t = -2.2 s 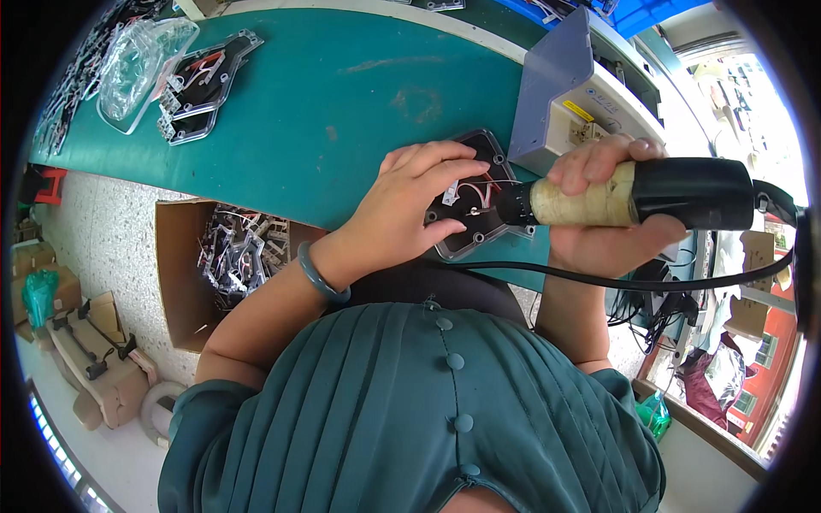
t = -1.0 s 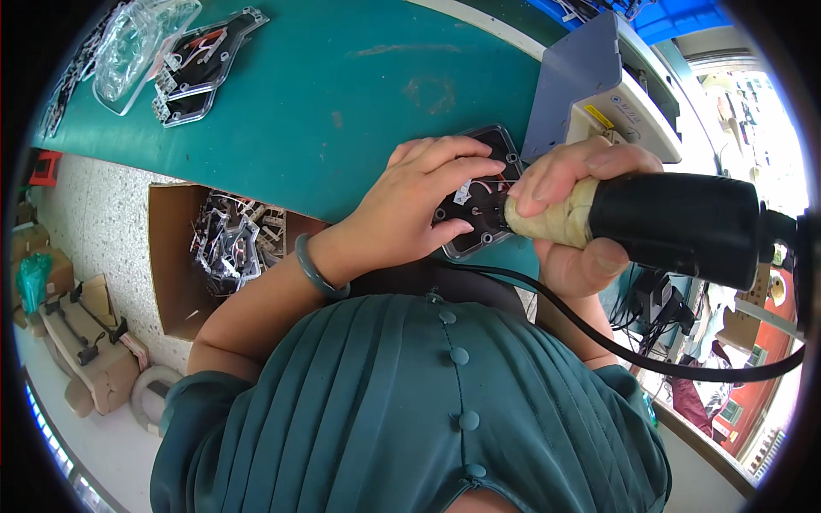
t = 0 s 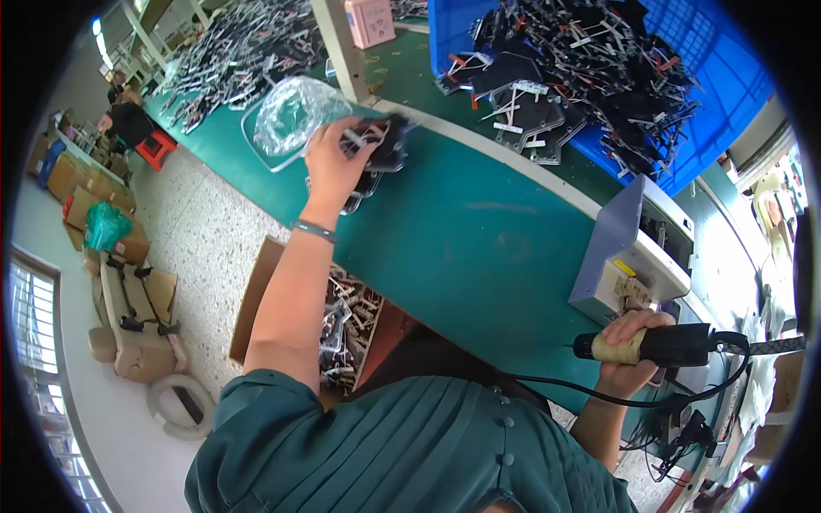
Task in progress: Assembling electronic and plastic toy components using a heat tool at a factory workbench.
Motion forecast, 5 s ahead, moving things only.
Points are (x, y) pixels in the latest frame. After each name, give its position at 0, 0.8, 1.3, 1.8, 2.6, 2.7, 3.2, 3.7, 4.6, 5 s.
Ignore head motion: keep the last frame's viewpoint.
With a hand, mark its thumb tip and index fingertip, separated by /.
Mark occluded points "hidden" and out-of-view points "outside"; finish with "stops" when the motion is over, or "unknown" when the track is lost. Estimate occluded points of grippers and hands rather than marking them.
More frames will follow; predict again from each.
black electric screwdriver with taped grip: (645, 345) (656, 347) (662, 340) (657, 336) (652, 355) stops
black plastic housing with wired LED strips: (527, 110) (522, 117) (515, 106) (508, 259) (494, 277) (492, 281) (492, 288) stops
left hand: (373, 148)/(360, 123) (503, 114)/(490, 92) (475, 92)/(481, 79) (446, 239)/(457, 218) (470, 273)/(471, 269) (471, 274)/(474, 269) (468, 293)/(490, 278) (463, 270)/(473, 269) (471, 297)/(475, 286) (462, 292)/(468, 287)
right hand: (654, 370)/(648, 320) (610, 385)/(615, 338) (599, 373)/(606, 329) (602, 336)/(620, 307) (514, 305)/(525, 283) (506, 305)/(514, 283) (512, 312)/(518, 309) (518, 308)/(523, 294) (518, 308)/(521, 304) (523, 306)/(527, 302)

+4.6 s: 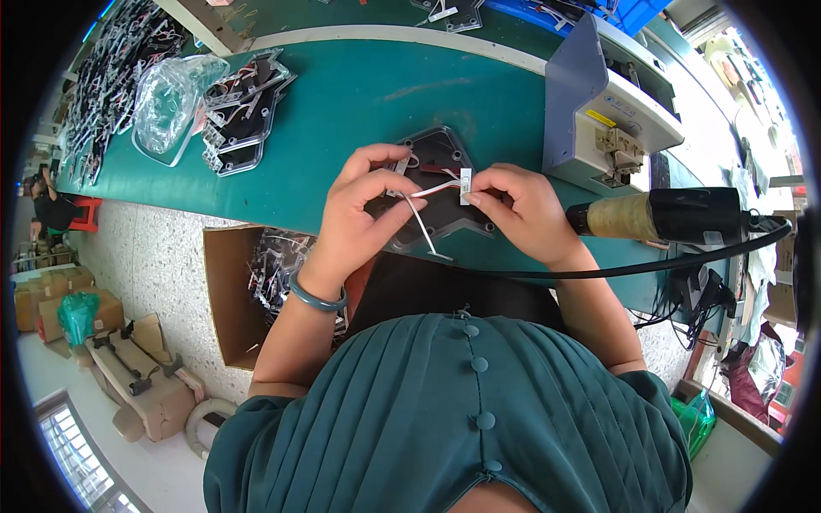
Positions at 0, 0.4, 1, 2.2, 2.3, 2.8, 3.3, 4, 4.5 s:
left hand: (417, 205)/(415, 192) (405, 203)/(409, 196) (409, 200)/(412, 195) (407, 204)/(416, 197) (407, 205)/(416, 198) (430, 211)/(417, 197) (428, 214)/(424, 198) (432, 213)/(423, 200) (444, 223)/(432, 211)
right hand: (473, 197)/(476, 192) (478, 193)/(481, 188) (474, 193)/(475, 188) (468, 200)/(461, 195) (468, 202)/(466, 199) (471, 163)/(474, 158) (468, 176)/(470, 176) (472, 174)/(474, 170) (475, 180)/(479, 180)

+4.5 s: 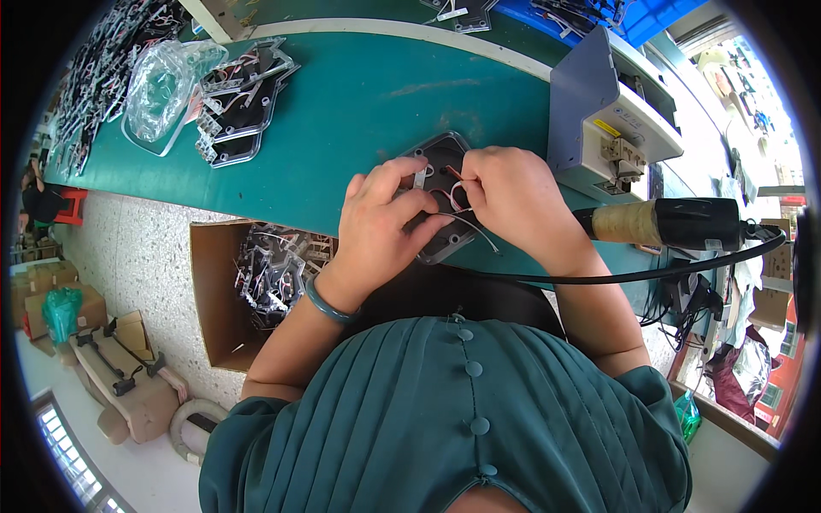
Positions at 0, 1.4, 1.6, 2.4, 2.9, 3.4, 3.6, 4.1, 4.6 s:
black electric screwdriver with taped grip: (658, 223) (658, 223) (658, 223) (658, 223) (658, 223) (658, 223) (675, 202) (776, 250) (760, 189)
black plastic housing with wired LED strips: (446, 196) (449, 193) (449, 194) (449, 194) (447, 195) (429, 192) (453, 193) (458, 195) (467, 201)
left hand: (439, 224)/(428, 211) (443, 223)/(428, 213) (442, 222)/(428, 212) (446, 221)/(431, 211) (445, 222)/(432, 212) (417, 218)/(413, 208) (435, 216)/(431, 210) (445, 219)/(458, 207) (448, 222)/(465, 213)
right hand: (472, 182)/(476, 182) (477, 175)/(480, 171) (478, 174)/(483, 169) (480, 174)/(482, 171) (476, 173)/(478, 176) (538, 274)/(538, 252) (571, 228)/(621, 191) (608, 216)/(624, 179) (734, 200)/(718, 117)

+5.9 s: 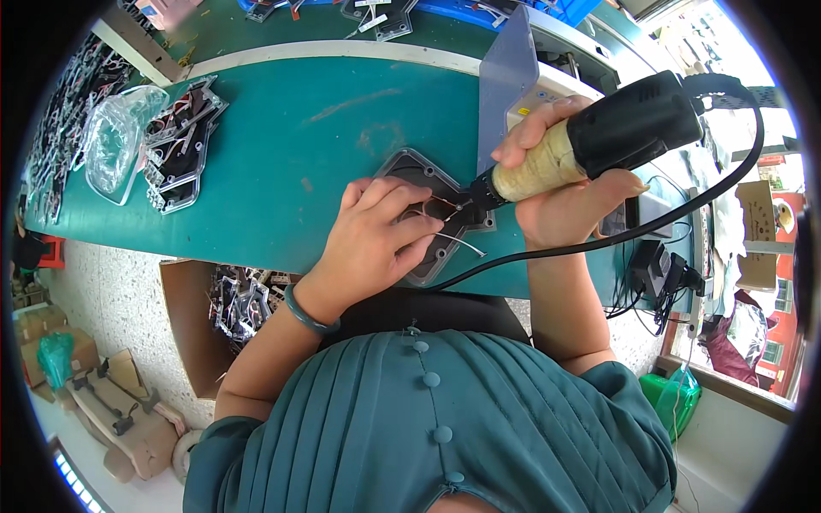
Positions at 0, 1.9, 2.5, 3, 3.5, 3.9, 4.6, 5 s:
black electric screwdriver with taped grip: (580, 146) (609, 181) (590, 152) (557, 165) (683, 170) (700, 149) (643, 156) (553, 123)
black plastic housing with wired LED strips: (431, 212) (433, 212) (433, 210) (425, 211) (416, 211) (432, 222) (444, 223) (448, 223)
left hand: (422, 239)/(433, 228) (449, 233)/(441, 206) (439, 234)/(446, 219) unknown
right hand: (659, 205)/(549, 98) (674, 296)/(600, 136) (667, 207)/(579, 112) (622, 241)/(520, 118) (555, 223)/(496, 145) (739, 211)/(671, 102) (709, 222)/(612, 107) (634, 162)/(521, 86)

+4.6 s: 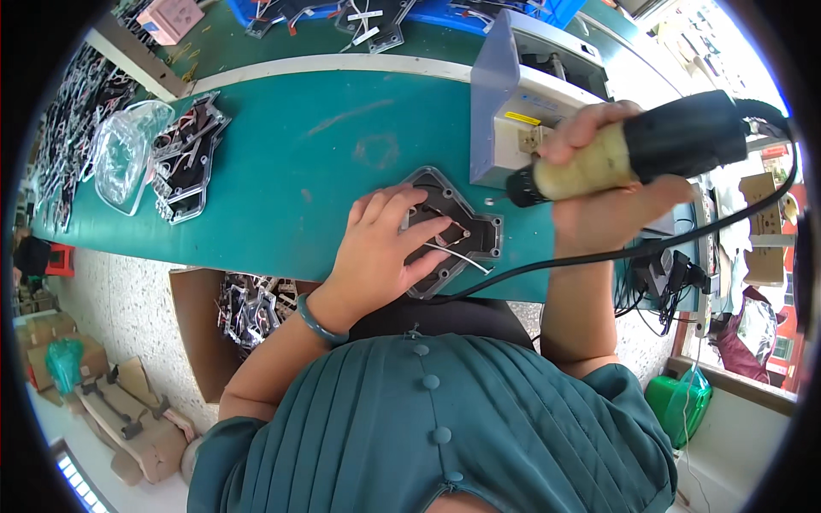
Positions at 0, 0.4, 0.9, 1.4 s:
black electric screwdriver with taped grip: (626, 153) (545, 128) (544, 129) (536, 140)
right hand: (704, 216)/(601, 107) (622, 160)/(510, 92) (616, 156)/(508, 95) (586, 186)/(493, 112)

